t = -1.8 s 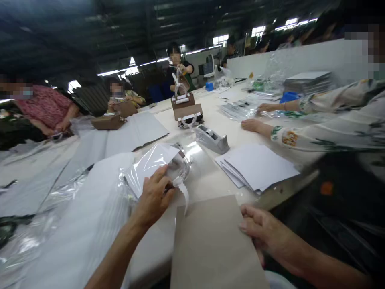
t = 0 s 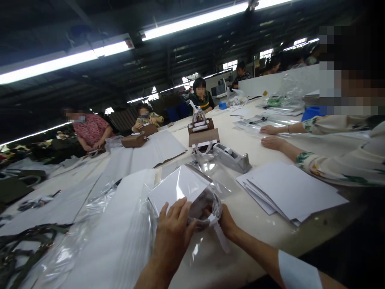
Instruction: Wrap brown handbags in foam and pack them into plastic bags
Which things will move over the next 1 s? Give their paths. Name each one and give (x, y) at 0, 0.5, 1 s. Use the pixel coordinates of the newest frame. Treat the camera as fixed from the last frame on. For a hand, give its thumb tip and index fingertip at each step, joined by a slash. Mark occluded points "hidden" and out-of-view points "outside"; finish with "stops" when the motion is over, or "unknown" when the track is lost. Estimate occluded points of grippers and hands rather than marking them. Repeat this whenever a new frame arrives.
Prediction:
brown handbag in white wrapping: (183, 198) (169, 182) (221, 196)
clear plastic bag: (185, 202) (171, 182) (215, 182)
left hand: (194, 219)/(192, 203) (154, 147)/(155, 151) (154, 133)/(152, 138)
right hand: (205, 210)/(206, 214) (179, 165)/(182, 170) (212, 107)/(220, 110)

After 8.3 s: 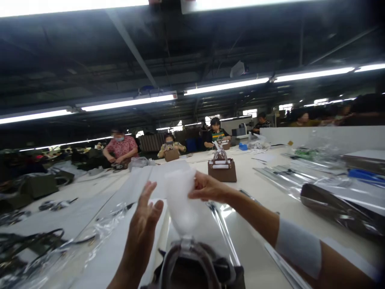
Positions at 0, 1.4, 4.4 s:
brown handbag: (196, 271) (194, 283) hidden
white foam sheet: (183, 201) (185, 234) hidden
left hand: (160, 203)/(161, 191) (194, 253)/(189, 246) (226, 222)/(217, 208)
right hand: (191, 196)/(185, 179) (200, 243)/(197, 244) unknown

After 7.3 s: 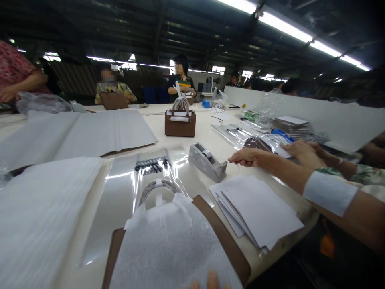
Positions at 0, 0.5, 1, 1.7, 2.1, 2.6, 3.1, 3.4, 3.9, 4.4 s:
brown handbag: hidden hidden (171, 272) (168, 280) (170, 277) outside outside outside outside outside
white foam sheet: hidden hidden (164, 278) (161, 287) (164, 284) outside outside outside outside (182, 286)
strip of clear tape: (225, 163) (228, 172) outside outside outside hidden hidden hidden hidden hidden
right hand: (228, 160)/(233, 161) (228, 173)/(235, 172) (260, 288)/outside outside outside (224, 274)/(205, 233) outside outside outside outside

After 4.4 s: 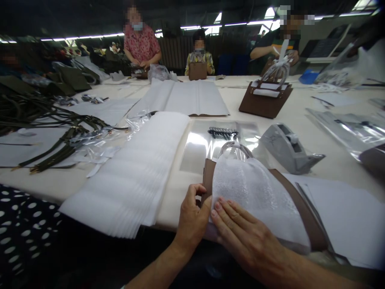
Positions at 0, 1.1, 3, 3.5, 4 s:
brown handbag: (262, 205) (250, 199) hidden hidden hidden
white foam sheet: (259, 201) (249, 201) hidden hidden hidden
strip of clear tape: hidden hidden hidden (338, 156) (325, 176)
left hand: (208, 197)/(206, 191) (208, 225)/(224, 216) unknown
right hand: (227, 236)/(213, 219) (285, 243)/(294, 242) unknown

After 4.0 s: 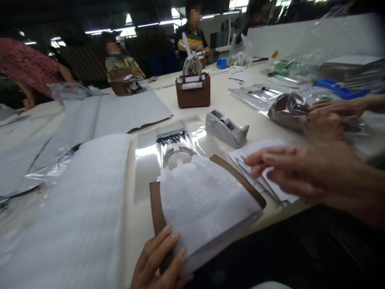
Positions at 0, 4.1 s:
clear plastic bag with black print: (170, 149) (178, 157)
right hand: (255, 160)/(245, 169) (217, 200)/(205, 193)

